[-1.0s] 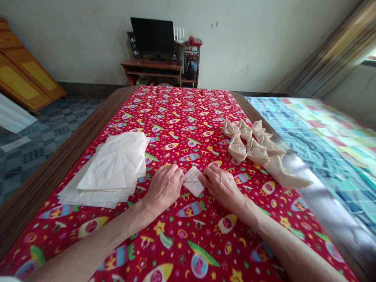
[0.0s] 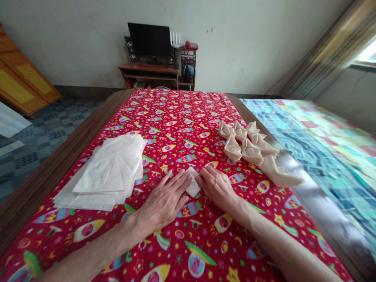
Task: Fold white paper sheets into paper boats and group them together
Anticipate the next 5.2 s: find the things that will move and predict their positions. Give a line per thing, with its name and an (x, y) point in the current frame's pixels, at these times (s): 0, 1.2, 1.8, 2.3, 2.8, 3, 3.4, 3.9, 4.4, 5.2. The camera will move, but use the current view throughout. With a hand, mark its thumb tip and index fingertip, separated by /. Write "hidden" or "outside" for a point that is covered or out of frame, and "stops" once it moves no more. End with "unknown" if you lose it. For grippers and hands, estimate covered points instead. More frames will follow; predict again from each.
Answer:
white folded paper boat: (193, 182) (192, 181) (196, 174) (193, 179) (194, 177) (194, 177) (194, 177) (195, 177) (195, 177) (191, 178)
left hand: (187, 198)/(195, 179) (185, 176)/(181, 180) (189, 169)/(193, 171) (184, 175)/(187, 160) (187, 171)/(195, 164) (190, 176)/(195, 174) (189, 187)/(196, 181) (187, 187)/(197, 178) (189, 188)/(193, 182) (181, 182)/(183, 185)
right hand: (199, 176)/(202, 180) (205, 187)/(197, 179) (200, 174)/(197, 177) (198, 176)/(200, 182) (201, 176)/(203, 170) (201, 175)/(201, 172) (212, 186)/(199, 186) (210, 188)/(197, 188) (209, 184)/(201, 175) (199, 185)/(197, 187)

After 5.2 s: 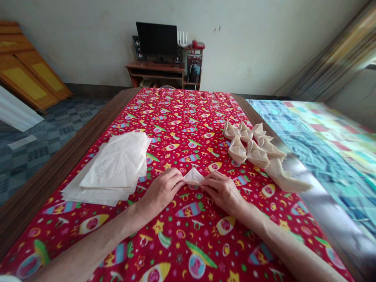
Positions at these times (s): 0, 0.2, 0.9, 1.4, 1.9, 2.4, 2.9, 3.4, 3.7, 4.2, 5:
white folded paper boat: (194, 178) (193, 177) (193, 176) (194, 175) (194, 176) (193, 177) (192, 174) (189, 170) (189, 169) (191, 173) (188, 177)
left hand: (184, 181)/(185, 184) (184, 178)/(182, 182) (182, 175)/(186, 169) (195, 200)/(202, 180) (191, 199)/(198, 179) (177, 191)/(184, 179) (187, 179)/(188, 174) (191, 177)/(189, 169) (191, 173)/(192, 158) (187, 175)/(195, 158) (188, 173)/(193, 166)
right hand: (202, 186)/(200, 188) (203, 181)/(202, 184) (202, 178)/(207, 182) (203, 177)/(206, 180) (209, 199)/(196, 182) (213, 197)/(202, 186) (198, 179)/(201, 180) (197, 175)/(197, 176) (195, 175)/(196, 178) (197, 176)/(193, 175) (195, 179)/(193, 181)

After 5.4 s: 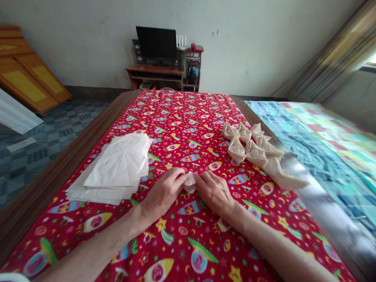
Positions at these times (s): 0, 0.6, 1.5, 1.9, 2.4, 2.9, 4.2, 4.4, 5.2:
white folded paper boat: (190, 182) (190, 183) (190, 184) (190, 183) (191, 176) (193, 172) (196, 184) stops
left hand: (185, 181)/(192, 174) (184, 190)/(188, 188) (187, 181)/(181, 183) (185, 182)/(180, 182) (186, 182)/(180, 182) (186, 173)/(185, 176) (191, 182)/(188, 185) (191, 183)/(185, 184) (195, 176)/(193, 177)
right hand: (198, 182)/(196, 182) (200, 188)/(195, 185) (196, 181)/(200, 184) (196, 181)/(201, 183) (200, 180)/(201, 184) (195, 185)/(199, 190) (202, 183)/(204, 189) (203, 184)/(205, 188) (205, 186)/(207, 191)

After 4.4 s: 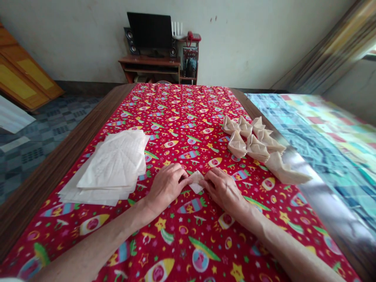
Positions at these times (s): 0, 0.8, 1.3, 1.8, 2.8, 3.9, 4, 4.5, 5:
white folded paper boat: (196, 182) (197, 182) (199, 184) (201, 168) (202, 176) (194, 177) (195, 177) (197, 170) (196, 174)
left hand: (191, 180)/(184, 181) (195, 173)/(192, 174) (201, 175)/(201, 176) (185, 161)/(184, 163) (198, 191)/(208, 175) (180, 191)/(189, 177) (180, 188)/(187, 176) (184, 171)/(184, 156) (187, 171)/(188, 151)
right hand: (203, 181)/(205, 185) (205, 183)/(207, 188) (203, 177)/(201, 179) (217, 166)/(215, 167) (213, 171)/(214, 175) (210, 195)/(203, 179) (212, 191)/(204, 179) (208, 180)/(209, 181) (203, 185)/(205, 191)

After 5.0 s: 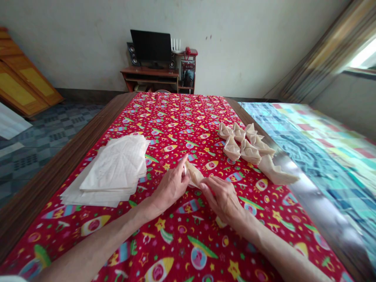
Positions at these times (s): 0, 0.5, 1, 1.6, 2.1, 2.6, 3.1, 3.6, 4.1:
white folded paper boat: (194, 175) (197, 182) (200, 182) (248, 175) stops
white paper sheet: (114, 163) (114, 163) (114, 163) (114, 163) (114, 163) (114, 163) (114, 163) (112, 166) (148, 163)
left hand: (186, 174)/(187, 155) (190, 178)/(191, 156) (193, 177)/(194, 160) (190, 179)/(196, 166) (190, 179)/(197, 167) (183, 177)/(193, 168) (128, 184)/(129, 166) (125, 182)/(120, 184) (157, 189)/(164, 188)
right hand: (201, 185)/(203, 192) (202, 182)/(201, 183) (208, 181)/(205, 183) (255, 175)/(251, 174) (254, 171)/(250, 173) unknown

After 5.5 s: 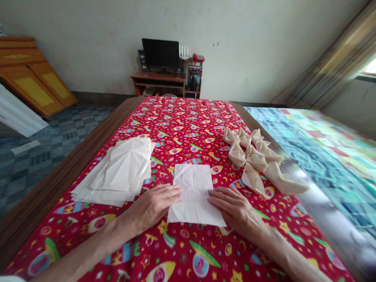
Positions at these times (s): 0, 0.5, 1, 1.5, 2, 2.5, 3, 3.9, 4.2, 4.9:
white paper sheet: (194, 193) (194, 179) (193, 178) (194, 177) (194, 177) (194, 177) (193, 178) (193, 179) (192, 178) (194, 194)
left hand: (173, 204)/(186, 199) (176, 183)/(172, 191) (177, 182)/(171, 190) (192, 188)/(200, 180) (196, 196)/(204, 182) (196, 197)/(204, 184) (189, 198)/(197, 182) (189, 190)/(192, 170) (181, 191)/(186, 172) (183, 198)/(191, 197)
right hand: (220, 205)/(208, 202) (212, 184)/(217, 193) (211, 183)/(216, 192) (210, 182)/(214, 190) (210, 182)/(215, 190) (200, 203)/(194, 186) (204, 219)/(202, 190) (194, 198)/(187, 190) (193, 192)/(187, 187) (210, 194)/(204, 189)

